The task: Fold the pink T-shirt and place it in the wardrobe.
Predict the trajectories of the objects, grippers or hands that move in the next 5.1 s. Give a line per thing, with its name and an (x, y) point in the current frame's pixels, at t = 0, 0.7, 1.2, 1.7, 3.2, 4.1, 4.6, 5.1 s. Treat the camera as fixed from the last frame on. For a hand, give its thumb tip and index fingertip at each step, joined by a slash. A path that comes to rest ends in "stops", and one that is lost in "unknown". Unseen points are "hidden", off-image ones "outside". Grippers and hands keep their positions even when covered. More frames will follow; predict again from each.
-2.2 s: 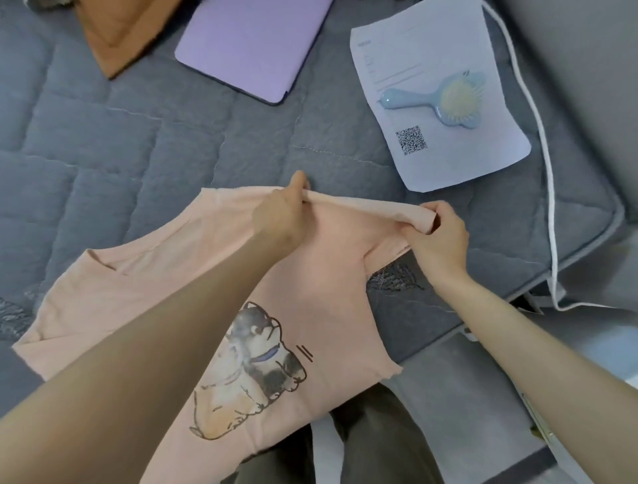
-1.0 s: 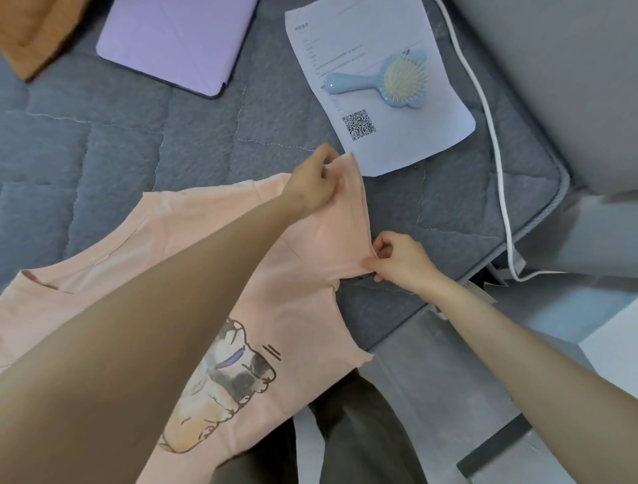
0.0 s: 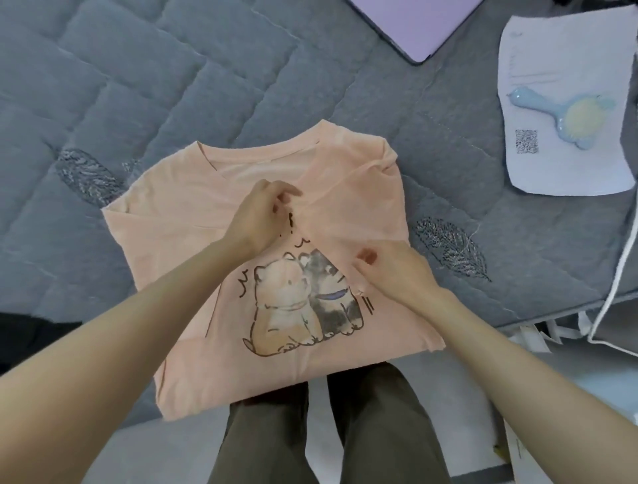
pink T-shirt with cartoon print: (279, 274) (275, 260) (274, 257) (277, 262) (300, 354) (272, 312) (259, 255) (258, 204)
left hand: (277, 205)/(296, 192) (217, 176)/(213, 149) (180, 175)/(178, 138) (181, 172)/(171, 166) (211, 374)/(215, 347) (123, 263)/(133, 248) (82, 140)/(92, 130) (71, 104)/(82, 94)
right hand: (354, 256)/(355, 256) (380, 161)/(380, 175) (361, 128)/(352, 116) (319, 172)/(336, 137) (380, 332)/(371, 321) (379, 231)/(383, 225) (358, 103)/(359, 92) (353, 56)/(346, 47)

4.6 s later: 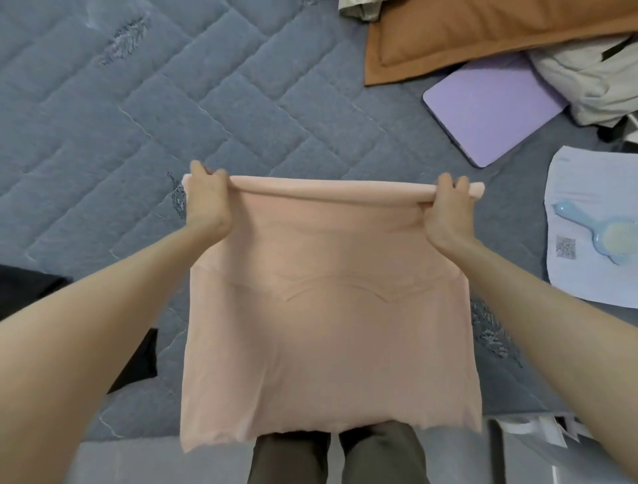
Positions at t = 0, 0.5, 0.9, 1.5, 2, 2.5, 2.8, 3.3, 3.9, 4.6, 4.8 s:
pink T-shirt with cartoon print: (331, 304) (340, 263) (338, 298) (335, 323) (336, 325) (339, 320) (345, 317) (358, 331) (475, 261) (390, 333) (383, 341)
left hand: (216, 188)/(226, 182) (220, 163)/(227, 156) (220, 278)/(234, 255) (217, 386)/(253, 337) (266, 373)/(267, 338) (341, 279)/(332, 246) (387, 272)/(372, 247) (388, 247)/(385, 255) (379, 149)/(348, 158) (314, 380)/(308, 404) (306, 401)/(293, 431)
right hand: (435, 198)/(437, 190) (437, 163)/(433, 155) (454, 266)/(445, 252) (463, 370)/(451, 350) (446, 384)/(454, 366) (362, 369)/(360, 378) (387, 363)/(383, 371) (429, 358)/(429, 354) (631, 262)/outside (452, 423)/(449, 402) (442, 438)/(432, 418)

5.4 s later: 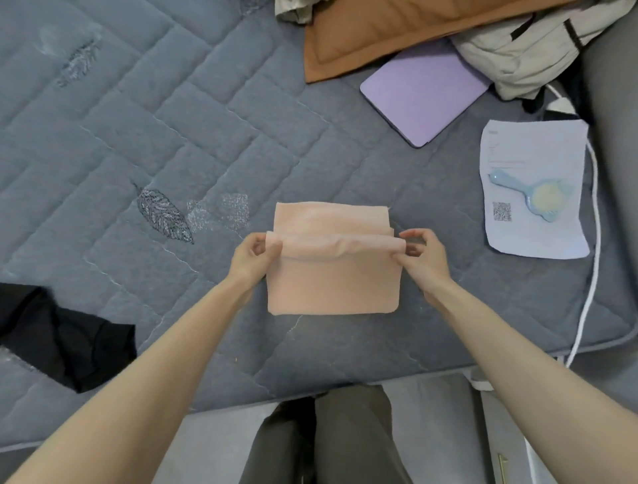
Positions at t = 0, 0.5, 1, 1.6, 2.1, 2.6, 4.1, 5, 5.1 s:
pink T-shirt with cartoon print: (334, 261) (336, 250) (336, 253) (255, 325) outside hidden hidden hidden hidden
left hand: (279, 242)/(276, 239) (294, 225)/(265, 201) (291, 223)/(282, 227) (152, 347)/(146, 344) outside unknown
right hand: (394, 255)/(402, 237) (379, 224)/(400, 209) (368, 225)/(383, 232) (272, 269)/(291, 262) outside unknown

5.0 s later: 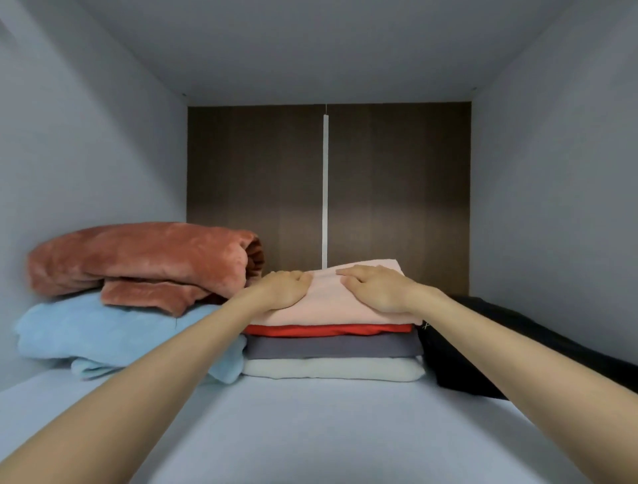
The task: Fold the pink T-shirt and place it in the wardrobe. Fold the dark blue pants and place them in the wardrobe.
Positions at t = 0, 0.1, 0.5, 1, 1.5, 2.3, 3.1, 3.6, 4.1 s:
left hand: (309, 271)/(305, 273) (306, 273)/(303, 276) (315, 273)/(321, 260) (257, 475)/(293, 398) unknown
right hand: (343, 274)/(335, 269) (344, 277)/(337, 272) (368, 274)/(357, 260) outside unknown

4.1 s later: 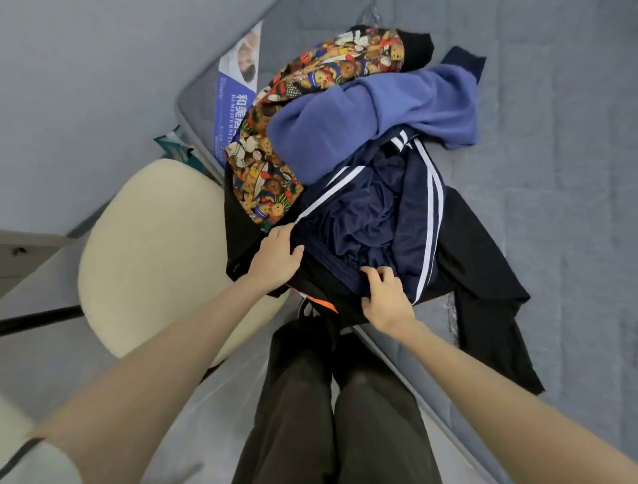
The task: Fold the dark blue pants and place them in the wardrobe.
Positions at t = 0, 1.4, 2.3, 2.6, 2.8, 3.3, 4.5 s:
dark blue pants with white stripes: (369, 215) outside hidden hidden hidden hidden hidden
left hand: (303, 244)/(291, 221) outside unknown
right hand: (364, 297)/(364, 266) outside unknown

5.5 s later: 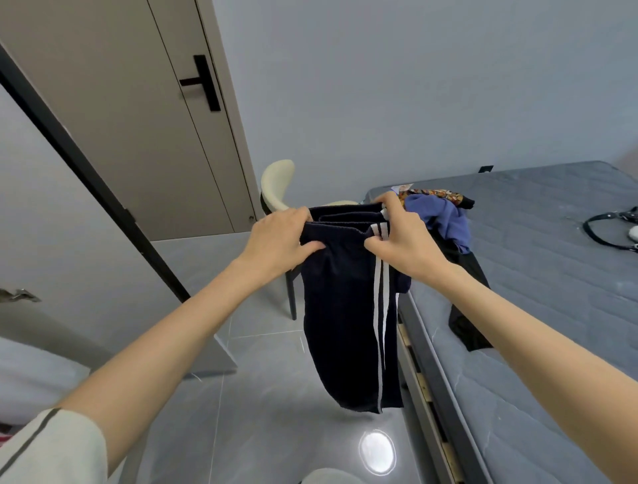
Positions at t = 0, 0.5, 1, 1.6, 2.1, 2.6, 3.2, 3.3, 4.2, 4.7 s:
dark blue pants with white stripes: (349, 304) (388, 325) (479, 402) outside outside outside (574, 441) (571, 441) (566, 440) (581, 436)
left hand: (326, 241)/(307, 228) (399, 282)/(402, 267) (502, 353)/(508, 346) outside outside outside (581, 423)/(572, 409) (571, 422)/(563, 405) (582, 418)/(605, 404) (587, 393)/(588, 389)
right hand: (374, 238)/(375, 215) (442, 292)/(454, 269) (561, 408)/(545, 386) outside outside outside (617, 461)/(614, 454) (613, 461)/(620, 455) (623, 455)/outside outside

